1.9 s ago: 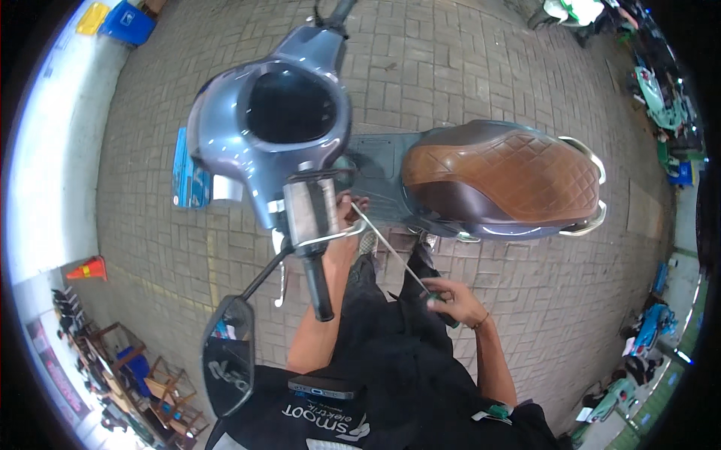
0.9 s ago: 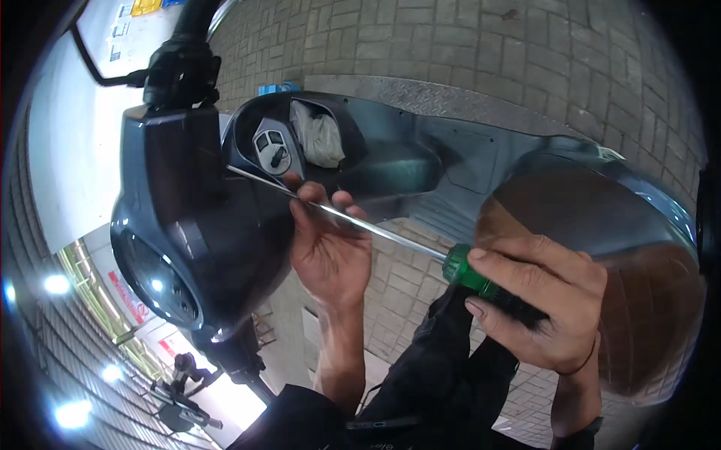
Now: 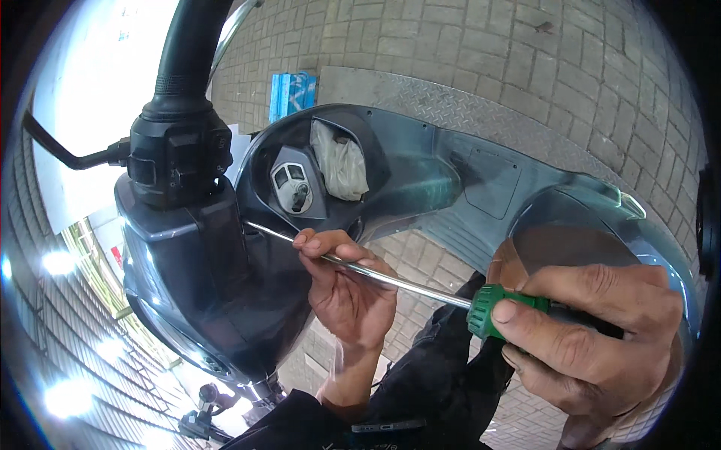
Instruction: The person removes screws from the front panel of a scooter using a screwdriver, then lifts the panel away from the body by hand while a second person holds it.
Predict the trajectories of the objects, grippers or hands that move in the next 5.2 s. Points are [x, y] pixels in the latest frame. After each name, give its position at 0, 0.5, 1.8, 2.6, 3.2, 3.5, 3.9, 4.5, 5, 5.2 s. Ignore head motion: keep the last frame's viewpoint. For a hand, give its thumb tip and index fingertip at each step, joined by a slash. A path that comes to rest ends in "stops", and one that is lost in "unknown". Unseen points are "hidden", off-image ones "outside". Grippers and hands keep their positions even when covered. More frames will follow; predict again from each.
long screwdriver with green and black handle: [434, 295] [420, 293] [458, 254] [490, 230] [510, 183] [500, 205] [496, 206] [501, 241] [486, 323] [470, 320]
left hand: [301, 257]/[294, 242] [301, 260]/[293, 243] [309, 232]/[308, 212] [299, 208]/[310, 204] [303, 220]/[305, 194] [311, 220]/[312, 198] [305, 213]/[314, 188] [352, 230]/[371, 194] [417, 251]/[425, 228] [433, 231]/[427, 207]
right hand: [493, 377]/[512, 320] [491, 404]/[511, 331] outside/[550, 370] outside/[621, 387] [359, 275]/[371, 240] [356, 281]/[379, 236] [361, 266]/[390, 241] [452, 292]/[457, 269] [505, 373]/[514, 361] [477, 388]/[492, 365]

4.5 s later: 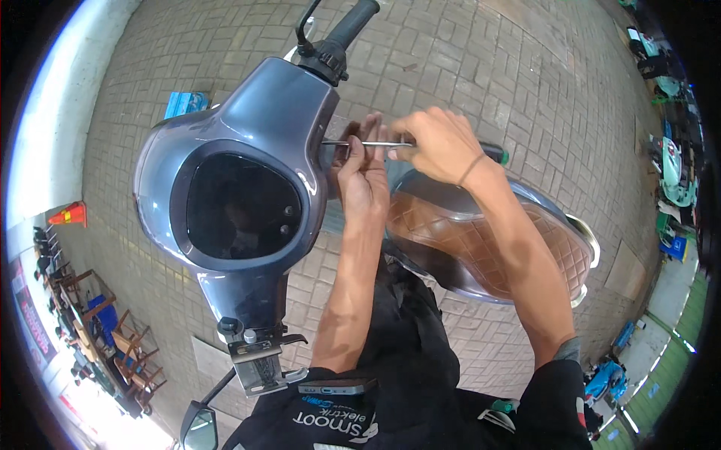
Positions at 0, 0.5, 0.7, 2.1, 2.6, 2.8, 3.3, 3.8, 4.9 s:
long screwdriver with green and black handle: [410, 145] [399, 223] [383, 240] [342, 194] stops
small dark screws: hidden hidden hidden outside hidden hidden hidden hidden [176, 327]
left hand: [354, 136]/[359, 123] [353, 183]/[351, 175] [348, 186]/[338, 176] outside unknown
right hand: [406, 149]/[404, 142] [435, 238]/[435, 233] [421, 277]/[421, 259] [455, 305]/[455, 299] [416, 331]/[418, 323] [406, 338]/[408, 329] [411, 337]/[414, 329] [426, 310]/[426, 300] [311, 298]/[311, 289]

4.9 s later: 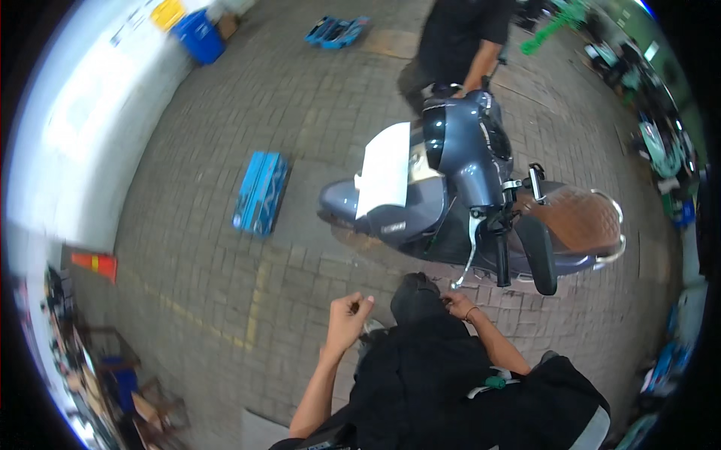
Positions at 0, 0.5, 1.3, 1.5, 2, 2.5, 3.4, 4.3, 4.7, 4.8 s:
left hand: [374, 297]/[363, 313] [348, 242]/[345, 232] [423, 163]/[439, 154] [419, 169]/[433, 164] [420, 169]/[438, 161] [396, 171]/[421, 162] [389, 174]/[403, 171] stops
right hand: [446, 302]/[443, 296] [413, 206]/[421, 195] [436, 199]/[453, 207] [432, 186]/[446, 191] [431, 181]/[445, 186] [415, 160]/[435, 163] [421, 166]/[439, 174] [430, 178]/[445, 182] stops

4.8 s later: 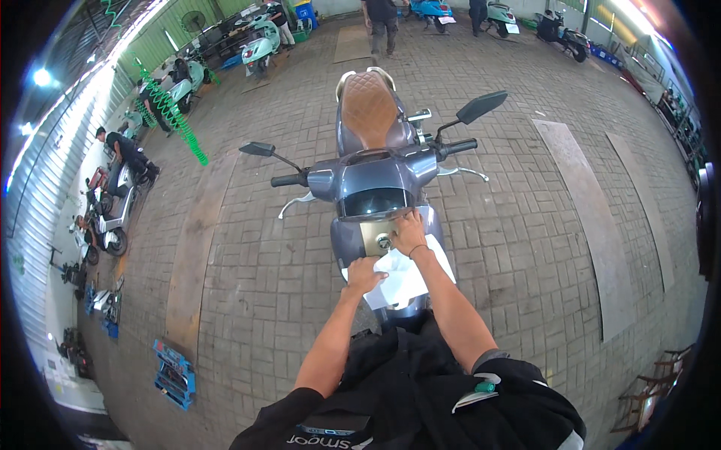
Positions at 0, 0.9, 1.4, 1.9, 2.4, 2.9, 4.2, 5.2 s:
gold scooter trim panel with white paper attached: [394, 265] [400, 268] [398, 270] [399, 267] [407, 279] [384, 313] [319, 347] [316, 294]
left hand: [390, 275]/[383, 261] [391, 278]/[384, 265] [392, 277]/[385, 265] [392, 276]/[382, 266] [398, 287]/[383, 273] [372, 336]/[362, 327] [305, 347]/[306, 346] [298, 304]/[295, 299]
right hand: [395, 233]/[395, 216] [405, 230]/[410, 215] [394, 227]/[407, 228] [395, 223]/[407, 229] [404, 235]/[412, 236] [440, 281]/[443, 276] [362, 365]/[371, 356] [347, 312]/[353, 301]

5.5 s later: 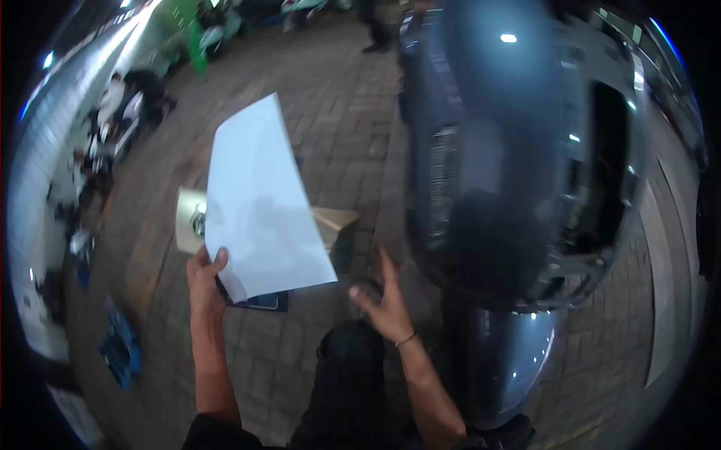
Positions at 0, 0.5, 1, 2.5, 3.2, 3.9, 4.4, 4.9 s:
long screwdriver with green and black handle: hidden hidden hidden hidden hidden hidden [344, 189] [333, 205]
gold scooter trim panel with white paper attached: [261, 211] [351, 145] [429, 143] [444, 158] [431, 148] [422, 141] [429, 145] [441, 160]
left hand: [231, 250]/[231, 238] [372, 164]/[368, 161] [447, 169]/[442, 166] [437, 195]/[434, 187] [430, 202]/[432, 191] [413, 192]/[416, 190] [293, 176]/[296, 172] [269, 190]/[264, 195]
right hand: [355, 291]/[381, 248] [498, 301]/[540, 283] [491, 292]/[545, 280] [482, 285]/[534, 284] [427, 191]/[430, 182] [427, 177]/[433, 169] [429, 184]/[434, 176] [423, 196]/[428, 190]

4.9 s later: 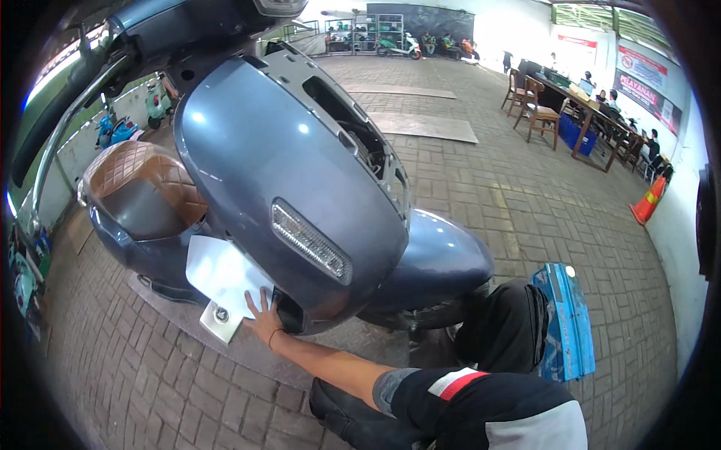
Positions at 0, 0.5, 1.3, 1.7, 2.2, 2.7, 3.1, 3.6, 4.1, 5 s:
long screwdriver with green and black handle: [244, 410] [277, 428] [481, 123] [406, 194] [405, 228] [412, 257] [413, 256] [419, 237] [434, 317] [241, 287]
left hand: outside [173, 440]/[195, 449] [351, 177]/[354, 209] [373, 191]/[378, 220] [295, 143]/[285, 117] [261, 139]/[253, 114] [267, 146]/[254, 129] [299, 118]/[287, 109] [462, 313]/[452, 311] [240, 290]/[252, 288]
right hand: [248, 323]/[244, 316] [332, 429]/[309, 412] [505, 176]/[484, 184] [473, 200]/[450, 203] [473, 230]/[453, 228] [473, 241]/[454, 239] [476, 239]/[458, 240] [483, 227]/[464, 228] [508, 285]/[484, 288] [449, 245]/[450, 234]

